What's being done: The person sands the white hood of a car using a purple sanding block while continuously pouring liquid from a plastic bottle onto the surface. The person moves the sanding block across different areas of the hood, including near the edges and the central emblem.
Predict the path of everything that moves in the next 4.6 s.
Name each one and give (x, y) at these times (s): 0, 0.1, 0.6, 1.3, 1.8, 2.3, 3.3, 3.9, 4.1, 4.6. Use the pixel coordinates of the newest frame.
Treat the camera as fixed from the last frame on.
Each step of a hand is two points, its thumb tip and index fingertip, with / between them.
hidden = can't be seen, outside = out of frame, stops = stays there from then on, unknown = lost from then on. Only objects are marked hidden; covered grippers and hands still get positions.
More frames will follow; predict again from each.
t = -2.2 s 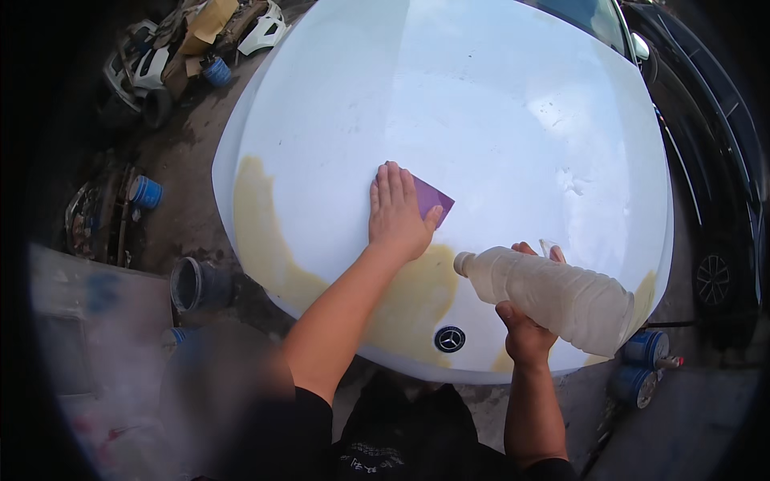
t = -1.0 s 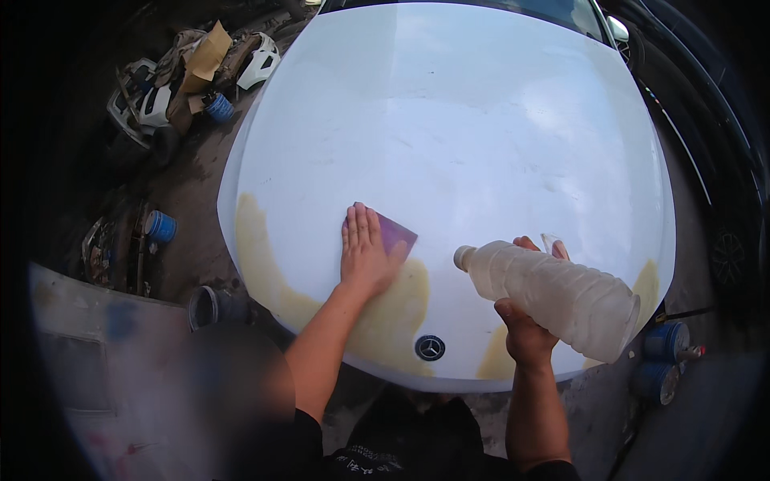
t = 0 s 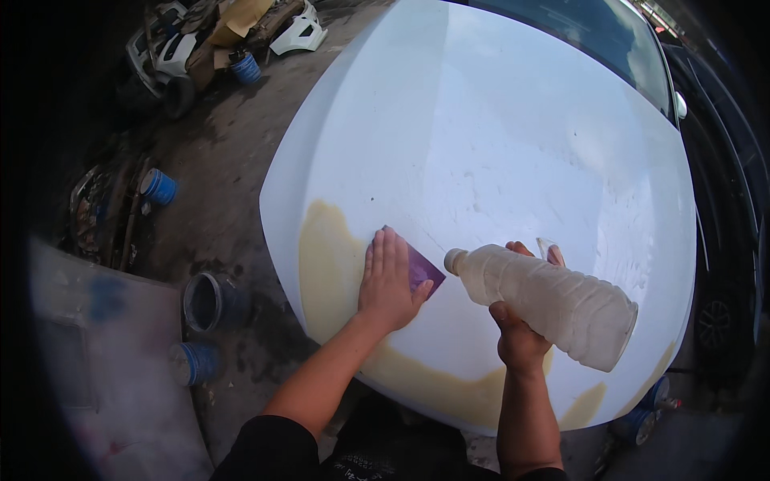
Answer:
purple sanding pad: (417, 266) (397, 204) (378, 156) (455, 224) (452, 214) (457, 192) (361, 133) (338, 133) (331, 210) (319, 215)
translucent plastic bottle: (547, 301) (546, 301) (552, 298) (553, 286) (554, 277) (547, 279) (545, 277) (549, 280) (561, 283) (557, 274)
left hand: (425, 281)/(394, 238) (405, 214)/(373, 180) (388, 168)/(358, 140) (459, 238)/(446, 192) (452, 228)/(446, 179) (457, 205)/(452, 160) (369, 140)/(346, 113) (342, 143)/(320, 120) (335, 221)/(317, 184) unknown
right hand: (483, 307)/(552, 247) (478, 310)/(549, 248) (491, 297)/(562, 252) (517, 282)/(573, 261) (531, 270)/(560, 256) (530, 279)/(555, 266) (530, 280)/(553, 259) (538, 284)/(558, 259) (552, 289)/(570, 265) (547, 279)/(562, 257)

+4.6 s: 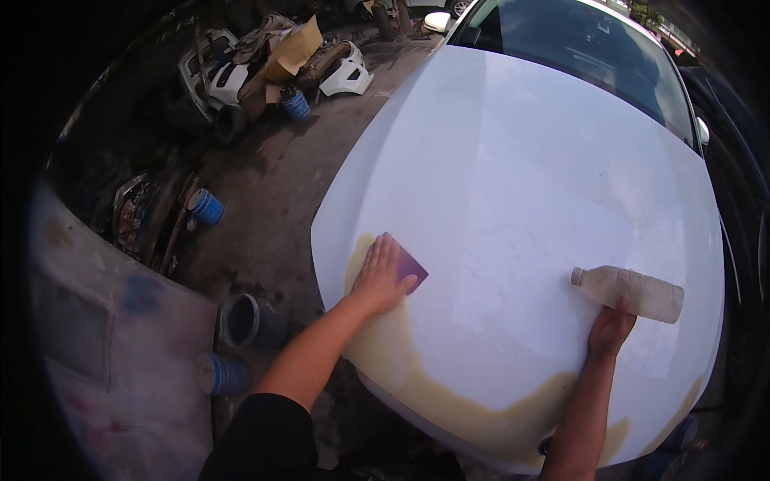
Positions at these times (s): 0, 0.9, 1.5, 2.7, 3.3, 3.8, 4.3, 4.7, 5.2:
purple sanding pad: (415, 244) (394, 251) (399, 244) (401, 196) (387, 231) (391, 252) (386, 273) (327, 316) (375, 358)
translucent plastic bottle: (630, 292) (516, 227) (513, 220) (512, 221) (505, 212) (504, 212) (495, 209) (520, 243) (493, 222)
right hand: (624, 296)/(632, 278) (492, 228)/(529, 215) (489, 220)/(525, 206) (487, 222)/(523, 212) (480, 210)/(516, 203) (479, 211)/(516, 206) (470, 213)/(506, 201) (508, 254)/(519, 231) (477, 234)/(494, 208)

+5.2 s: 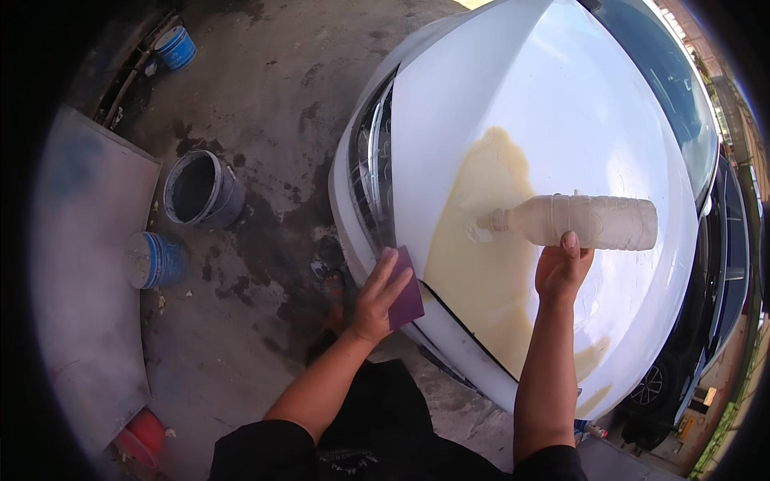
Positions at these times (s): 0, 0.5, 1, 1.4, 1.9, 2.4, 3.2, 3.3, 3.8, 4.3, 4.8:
purple sanding pad: (404, 292) (431, 222) (431, 272) (426, 300) (420, 283) (421, 256) (435, 228) (437, 230) (374, 306) (427, 235) (422, 276)
left hand: (407, 292)/(407, 265) (434, 242)/(430, 197) (437, 288)/(424, 244) (435, 295)/(417, 256) (431, 275)/(404, 240) (432, 262)/(402, 231) (445, 256)/(421, 212) (446, 254)/(423, 209) (393, 306)/(381, 270) (439, 263)/(419, 215) (431, 278)/(411, 229)

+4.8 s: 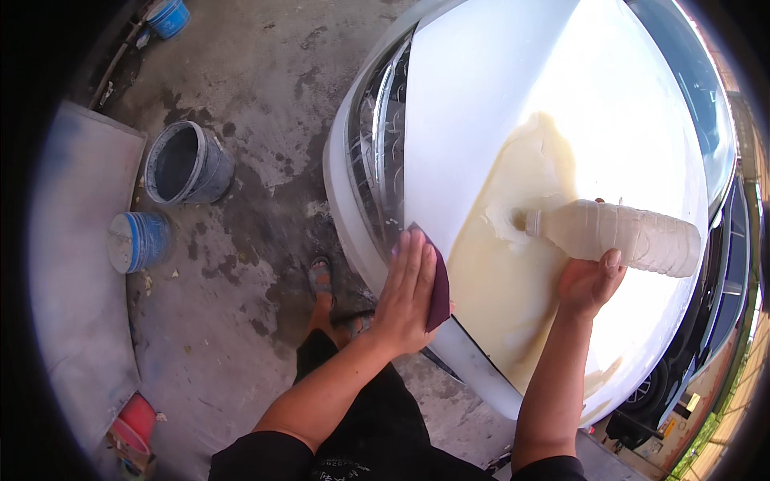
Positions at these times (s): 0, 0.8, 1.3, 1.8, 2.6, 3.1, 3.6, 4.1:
purple sanding pad: (437, 284) (453, 208) (446, 171) (444, 127) (390, 217) (352, 229) (386, 252) (381, 243)
translucent plastic bottle: (615, 236) (613, 235) (609, 233) (609, 237) (604, 216) (629, 302) (630, 330) (621, 313)
left hand: (446, 285)/(428, 227) (456, 233)/(438, 170) (456, 187)/(432, 132) (457, 142)/(424, 93) (403, 221)/(406, 198) (356, 240)/(355, 253) (360, 272)/(359, 210) (388, 249)/(376, 230)
right hand: (613, 252)/(618, 209) (608, 250)/(611, 213) (601, 248)/(608, 210) (601, 251)/(610, 214) (591, 231)/(591, 203) (615, 326)/(621, 279) (615, 357)/(625, 310) (606, 340)/(616, 295)

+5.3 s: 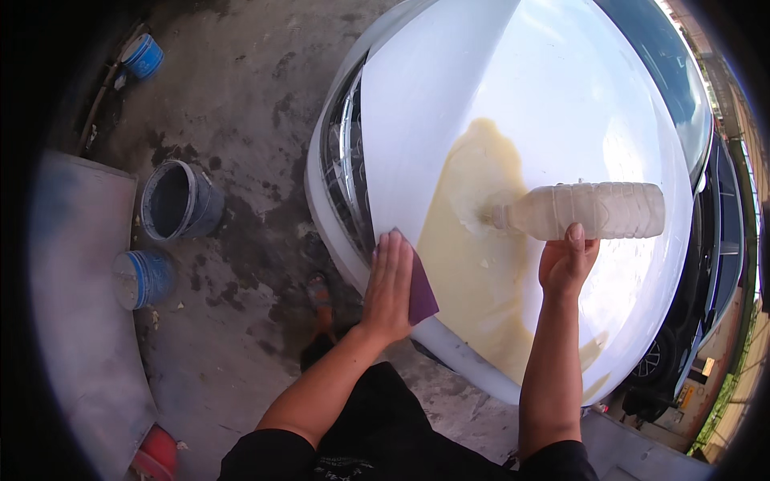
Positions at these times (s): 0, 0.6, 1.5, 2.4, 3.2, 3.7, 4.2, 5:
purple sanding pad: (417, 286) (432, 255) (412, 239) (394, 227) (406, 320) (409, 232) (392, 139) (410, 128)
translucent plastic bottle: (584, 212) (568, 207) (565, 205) (566, 205) (569, 201) (566, 200) (561, 201) (570, 154)
left hand: (426, 285)/(405, 234) (440, 263)/(416, 209) (419, 258)/(388, 217) (410, 244)/(378, 207) (419, 338)/(395, 302) (424, 247)/(389, 206) (406, 163)/(378, 114) (411, 146)/(403, 87)
right hand: (577, 225)/(582, 192) (570, 224)/(568, 182) (564, 222)/(564, 178) (567, 222)/(566, 184) (572, 214)/(573, 182) (565, 216)/(568, 184) (551, 213)/(555, 187) (550, 150)/(569, 140)

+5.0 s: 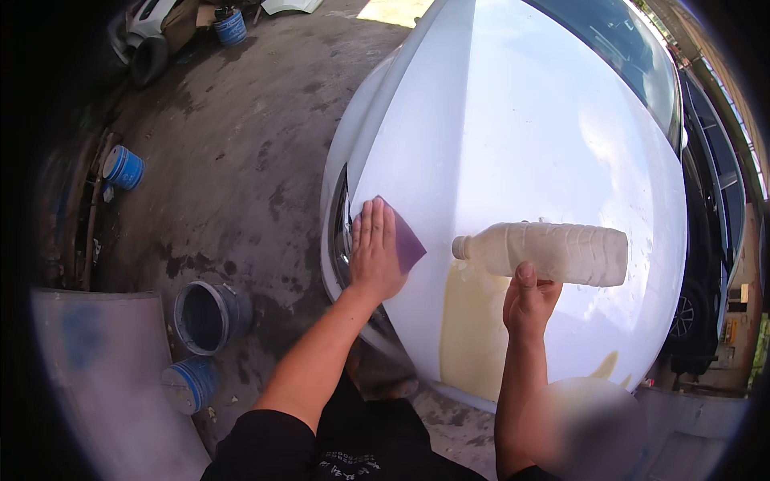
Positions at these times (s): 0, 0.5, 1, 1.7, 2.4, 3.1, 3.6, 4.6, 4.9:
purple sanding pad: (403, 239) (393, 158) (421, 143) (457, 260) (440, 125) (427, 138) (428, 139) (461, 98) (461, 97)
translucent plastic bottle: (545, 253) (555, 254) (561, 246) (586, 256) (585, 259) (561, 197) (557, 179) (539, 142) (546, 118)
left hand: (409, 253)/(385, 203) (408, 186)/(380, 144) (434, 164)/(406, 124) (458, 265)/(458, 208) (451, 157)/(431, 115) (431, 158)/(416, 115) (429, 161)/(417, 115) (458, 116)/(459, 80) (459, 106)/(466, 69)
right hand: (526, 265)/(544, 228) (533, 266)/(551, 230) (537, 257)/(557, 224) (561, 263)/(582, 237) (563, 265)/(579, 237) (532, 196)/(558, 182) (525, 168)/(562, 167) (502, 121)/(555, 145) (511, 95)/(563, 126)

